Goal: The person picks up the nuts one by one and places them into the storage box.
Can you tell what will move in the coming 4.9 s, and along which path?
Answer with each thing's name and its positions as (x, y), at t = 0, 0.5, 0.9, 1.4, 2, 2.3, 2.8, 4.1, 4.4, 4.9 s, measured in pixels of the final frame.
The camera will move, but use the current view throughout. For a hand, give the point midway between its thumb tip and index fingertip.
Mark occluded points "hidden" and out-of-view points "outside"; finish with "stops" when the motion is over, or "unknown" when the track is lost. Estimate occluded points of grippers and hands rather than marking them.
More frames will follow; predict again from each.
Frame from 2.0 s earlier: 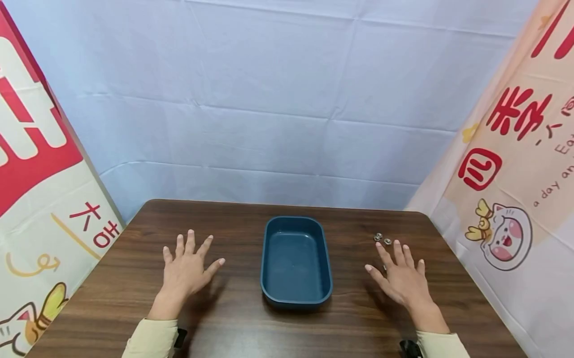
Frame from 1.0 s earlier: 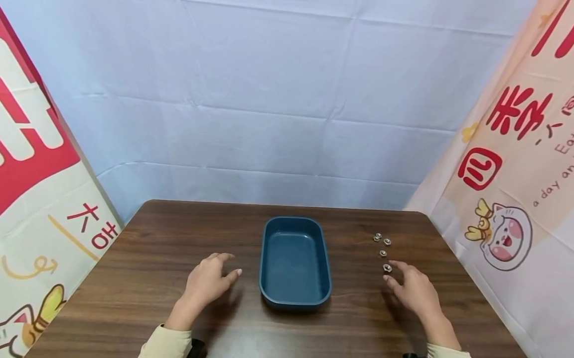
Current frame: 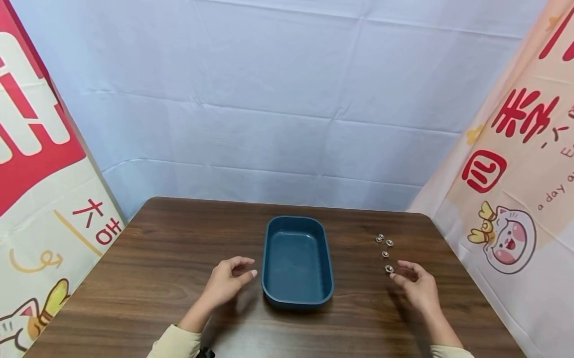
silver metal nut: (389, 268) (389, 268) (389, 268) (389, 268) (389, 268) (389, 268) (391, 269) (387, 264) (383, 262) (369, 257)
left hand: (262, 267) (264, 270) (268, 272) stops
right hand: (402, 268) (403, 270) (404, 270) (402, 269) (400, 269) (396, 269) (395, 273) (392, 264) (387, 262) (374, 257)

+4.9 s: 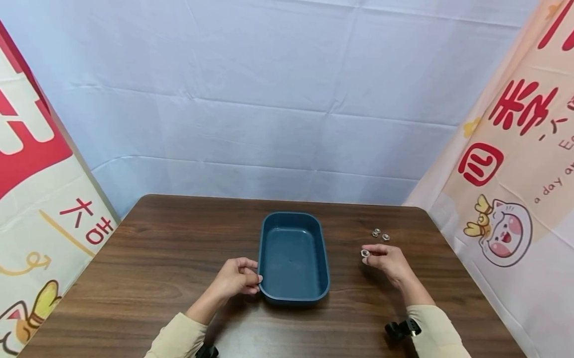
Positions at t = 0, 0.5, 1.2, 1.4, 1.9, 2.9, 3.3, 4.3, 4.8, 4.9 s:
silver metal nut: (365, 254) (356, 248) (342, 241) (338, 239) (326, 232) (295, 228) (284, 230) (276, 237) stops
right hand: (370, 253) (362, 249) (348, 243) (345, 240) (332, 233) (301, 230) (291, 231) (284, 236) stops

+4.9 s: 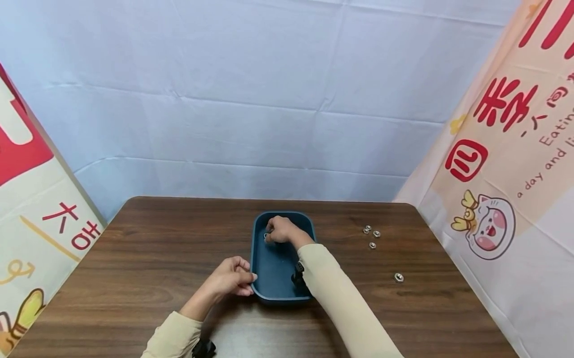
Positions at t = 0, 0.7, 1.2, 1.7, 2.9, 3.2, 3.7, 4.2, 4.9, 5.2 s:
right hand: (272, 235) (272, 246) (282, 249) (297, 251) (341, 263) (350, 265) (363, 269) (378, 275) (396, 278) (399, 274)

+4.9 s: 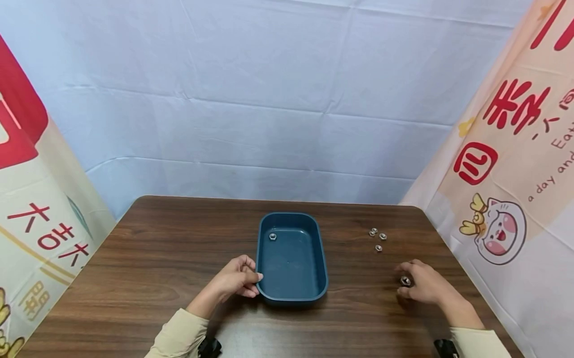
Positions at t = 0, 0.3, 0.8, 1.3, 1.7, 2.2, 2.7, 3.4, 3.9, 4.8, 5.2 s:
silver metal nut: (405, 280) (405, 280) (405, 280) (404, 280) (404, 282) (405, 277) (404, 274) (397, 265) (384, 259) (360, 249) (347, 246)
right hand: (402, 281) (405, 277) (413, 279) (408, 283) (409, 286) (409, 279) (410, 276) (404, 267) (389, 260) (364, 249) (351, 247)

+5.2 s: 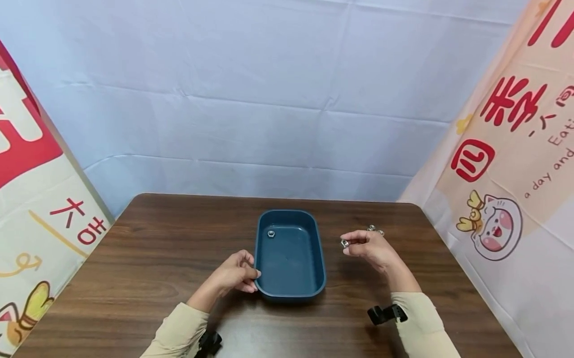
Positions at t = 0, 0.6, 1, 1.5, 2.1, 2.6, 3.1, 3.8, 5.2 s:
silver metal nut: (344, 243) (328, 236) (316, 231) (305, 230) (293, 229) (285, 230) stops
right hand: (349, 244) (335, 238) (323, 233) (311, 232) (300, 231) (292, 232) (291, 235) (296, 235) (301, 247)

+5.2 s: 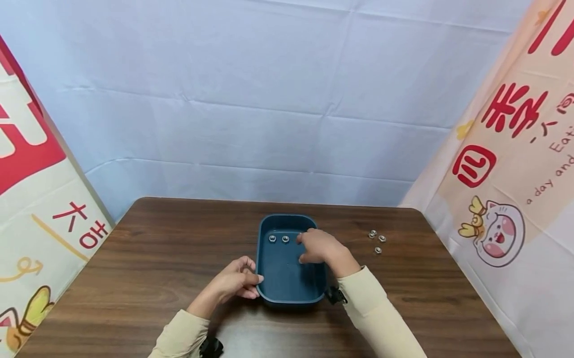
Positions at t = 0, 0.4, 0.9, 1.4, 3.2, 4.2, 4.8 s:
right hand: (303, 251) (316, 252) (327, 253) (341, 253) (381, 256) (388, 246) (386, 249)

